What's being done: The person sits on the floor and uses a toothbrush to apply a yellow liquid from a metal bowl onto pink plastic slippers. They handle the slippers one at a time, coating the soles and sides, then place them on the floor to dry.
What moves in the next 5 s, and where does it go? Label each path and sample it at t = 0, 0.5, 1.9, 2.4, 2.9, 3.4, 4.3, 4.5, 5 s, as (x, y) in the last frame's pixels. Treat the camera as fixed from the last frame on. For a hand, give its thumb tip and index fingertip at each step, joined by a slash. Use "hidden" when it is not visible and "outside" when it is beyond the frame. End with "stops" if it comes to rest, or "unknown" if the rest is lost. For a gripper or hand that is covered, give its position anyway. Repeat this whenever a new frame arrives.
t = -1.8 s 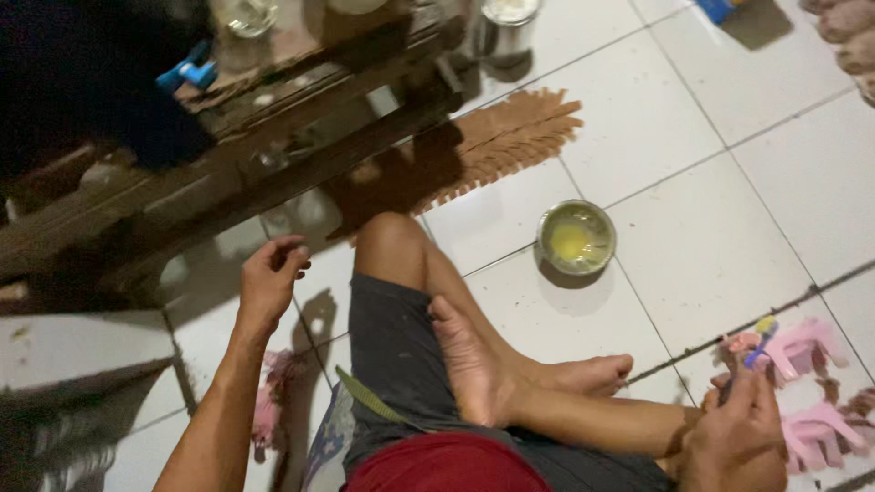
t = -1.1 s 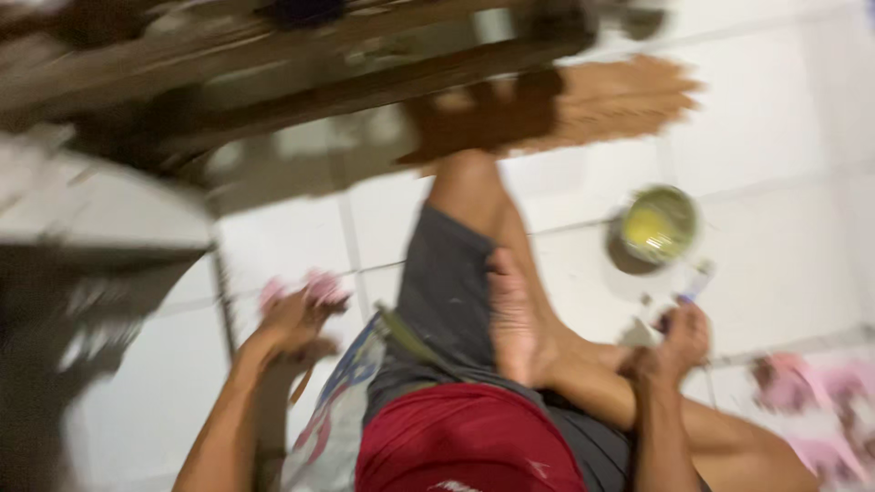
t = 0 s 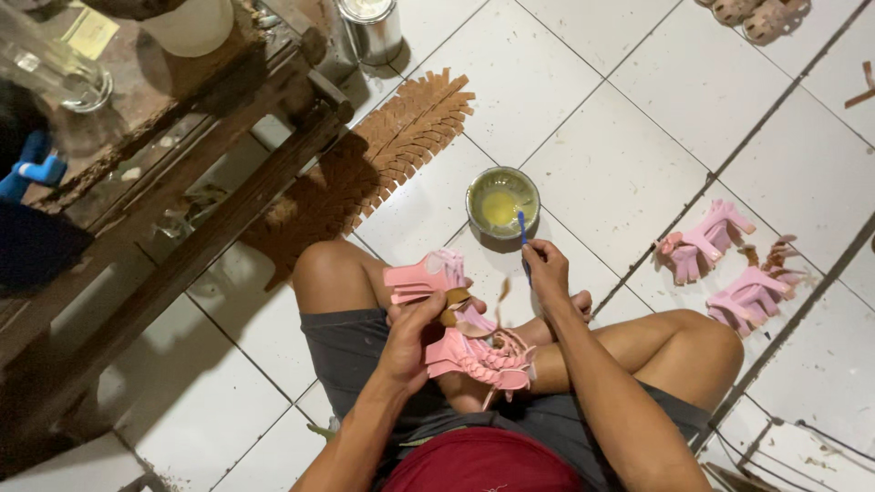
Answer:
bundle of pink slipper uppers: (458, 321) (478, 303) (469, 297) (457, 272) (484, 293) (450, 302) (468, 346) (470, 350) (463, 342)
thin brown tie strap: (459, 298) (485, 288) hidden (512, 273) (509, 289) (505, 306) hidden hidden hidden
left hand: (438, 292)/(470, 290) (467, 293)/(483, 267) (493, 310)/(492, 277) (466, 280)/(461, 259) (509, 317)/(516, 282) (480, 315)/(478, 280) (495, 357)/(487, 312) (497, 364)/(489, 325) (502, 351)/(473, 314)
right hand: (518, 234)/(519, 231) (571, 264)/(562, 251) (505, 307)/(506, 295) (493, 317)/(494, 305) (533, 317)/(522, 316) (517, 340)/(519, 333) (497, 332)/(490, 323) (492, 331)/(474, 316) (509, 336)/(514, 313)

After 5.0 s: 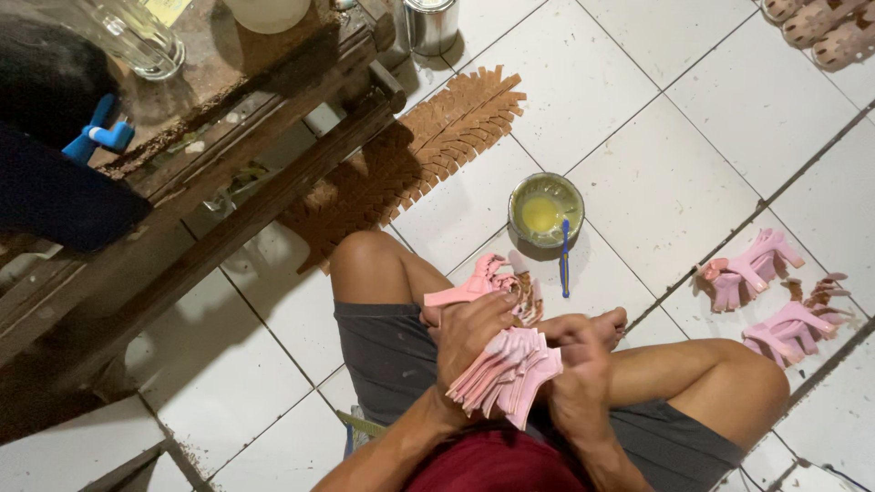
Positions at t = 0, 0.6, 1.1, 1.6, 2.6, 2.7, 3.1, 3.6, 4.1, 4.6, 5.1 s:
bundle of pink slipper uppers: (498, 348) (480, 312) (491, 354) (455, 286) (444, 322) (428, 315) (493, 338) (529, 308) (512, 321) (510, 329) (498, 325)
thin brown tie strap: hidden hidden (568, 412) (487, 370) (532, 349) (738, 272) outside outside hidden hidden hidden
left hand: (536, 362)/(512, 322) (485, 301)/(493, 275) (504, 361)/(516, 329) (473, 279)/(482, 260) (406, 307)/(425, 293) (391, 292)/(408, 277) (447, 314)/(456, 293) (517, 315)/(516, 306) (507, 304)/(527, 302) (503, 319)/(521, 308) (491, 314)/(502, 291)
right hand: (538, 346)/(546, 324) (554, 343)/(552, 324) (558, 328)/(552, 327) (505, 446)/(502, 454) (570, 359)/(560, 326) (747, 285)/(775, 240) (676, 288)/(671, 255) (512, 328)/(528, 302) (515, 327)/(526, 306) (514, 329)/(521, 309) (500, 329)/(508, 307)

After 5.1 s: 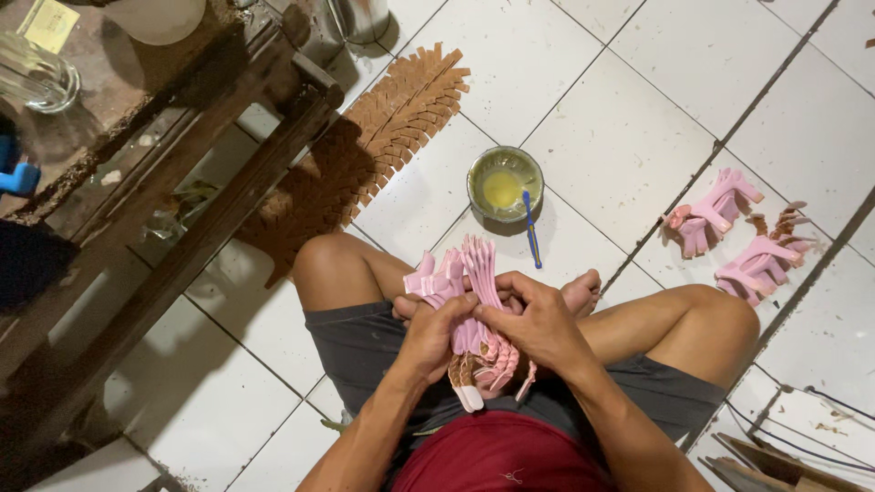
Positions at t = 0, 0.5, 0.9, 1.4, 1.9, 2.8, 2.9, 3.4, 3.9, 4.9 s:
bundle of pink slipper uppers: (469, 309) (476, 310) (468, 303) (447, 298) (266, 395) (282, 386) stops
pink slipper upper with brown braided straps: hidden hidden (512, 276) (511, 283) (543, 269) (476, 324) (463, 341) (446, 377) (368, 334) (359, 339)
left hand: (469, 298)/(477, 273) (472, 296)/(482, 271) (467, 290)/(463, 254) (447, 284)/(465, 276) (276, 369)/(283, 362) (270, 384)/(214, 367) (355, 390)/(347, 345) (441, 394)/(473, 357) (357, 348)/(349, 314) (478, 212)/(468, 208)
right hand: (480, 311)/(485, 288) (484, 310)/(480, 291) (495, 303)/(491, 295) (499, 304)/(499, 301) (551, 266)/(531, 288) (479, 294)/(458, 324) (458, 310)/(419, 322) (441, 318)/(407, 323) (473, 305)/(452, 316) (508, 238)/(521, 220)

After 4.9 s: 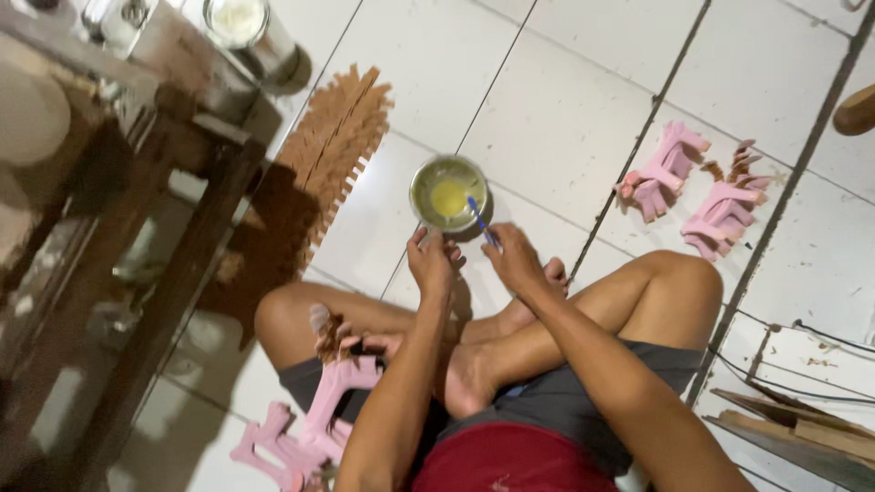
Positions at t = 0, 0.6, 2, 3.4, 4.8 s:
blue toothbrush: (484, 225) (555, 217) (546, 219) (471, 228) (466, 300)
metal bowl of yellow liquid: (448, 193) (451, 210) (458, 223) stops
pink slipper upper with brown braided straps: (336, 390) (336, 390) (320, 385) (403, 324) (440, 358)
left hand: (437, 221)/(427, 218) (424, 225)/(421, 217) (326, 396)/(318, 359) (364, 308)/(363, 278) (434, 315)/(442, 281)
right hand: (472, 239)/(482, 218) (515, 213)/(516, 204) (523, 215)/(519, 207) (493, 236)/(488, 224) (527, 295)/(510, 271)

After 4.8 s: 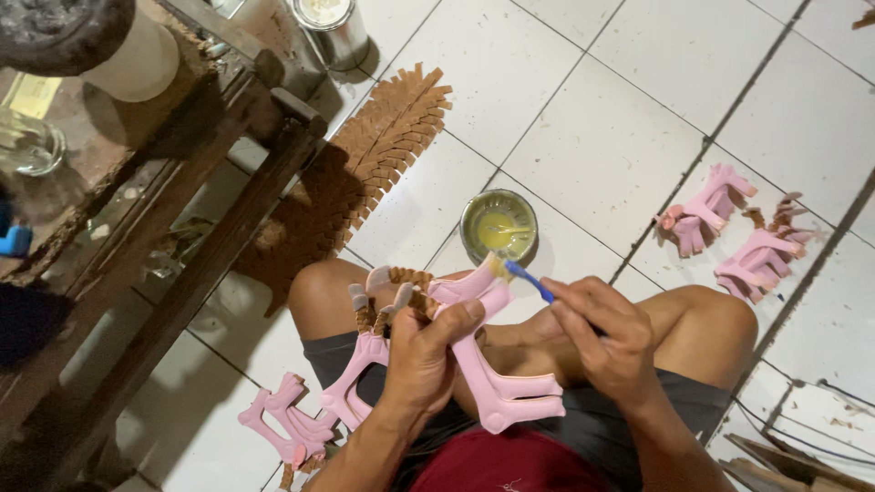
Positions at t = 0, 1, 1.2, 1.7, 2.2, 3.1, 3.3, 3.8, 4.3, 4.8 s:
blue toothbrush: (537, 284) (550, 298) (564, 290) (588, 301) (560, 286) (570, 263) (569, 297) (559, 293) (573, 305) (550, 292)
pink slipper upper with brown braided straps: (479, 348) (485, 334) (486, 331) (484, 305) (467, 275) (453, 284) (450, 282) (445, 280) (433, 278) (447, 286)
left hand: (471, 309)/(480, 279) (479, 291)/(466, 255) (482, 288)/(462, 255) (462, 262)/(443, 232) (513, 318)/(515, 306) (491, 324)/(503, 288) (495, 317)/(506, 279) (495, 313)/(502, 277) (485, 302)/(488, 260) (482, 318)/(495, 280)
right hand: (561, 306)/(549, 279) (571, 312)/(563, 287) (585, 307)/(580, 285) (572, 323)/(562, 298) (528, 303)/(528, 307) (593, 297)/(586, 270) (589, 315)/(582, 292) (587, 316)/(582, 292) (600, 333)/(586, 309) (580, 313)/(567, 294)

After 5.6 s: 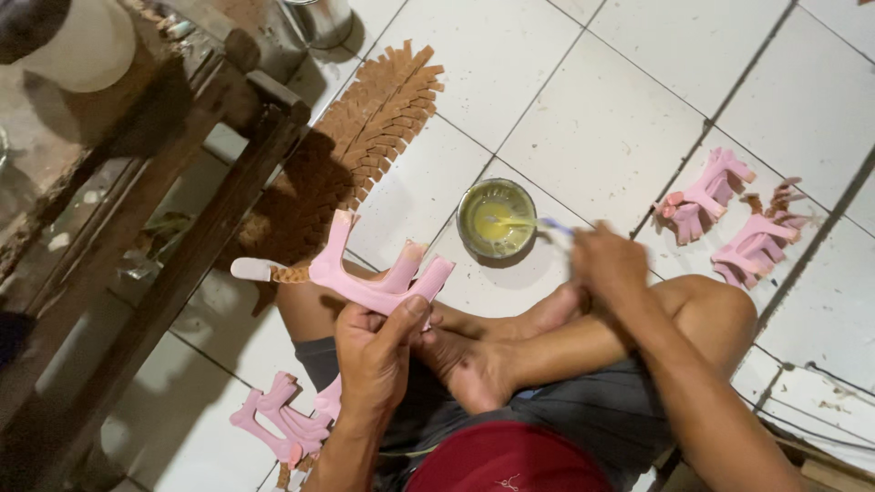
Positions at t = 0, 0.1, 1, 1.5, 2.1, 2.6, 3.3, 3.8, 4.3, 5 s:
blue toothbrush: (563, 230) (637, 219) (596, 250) (732, 289) (675, 272) (675, 275) (719, 252) (599, 231) (530, 252) (504, 222)
pink slipper upper with brown braided straps: (369, 280) (381, 277) (456, 273) (590, 207) (637, 151) (644, 155) stops
pink slipper upper with brown braided straps: (330, 399) (330, 399) (330, 399) (330, 399) hidden hidden (357, 356) (371, 366) (415, 368) (434, 304)
left hand: (416, 299)/(418, 271) (429, 298)/(424, 259) (485, 305)/(481, 259) (556, 252)/(551, 211) (596, 179)/(615, 147) (590, 181)/(584, 139) (329, 372)/(317, 353) (353, 365)/(347, 361) (394, 289)/(416, 303) (414, 293)/(418, 264)
right hand: (579, 246)/(581, 235) (652, 236)/(653, 217) (621, 278)/(614, 254) (723, 311)/(726, 295) (677, 293)/(676, 284) (677, 296)/(670, 291) (717, 277)/(714, 268) (606, 256)/(598, 248) (543, 275)/(532, 265) (513, 232)/(512, 223)

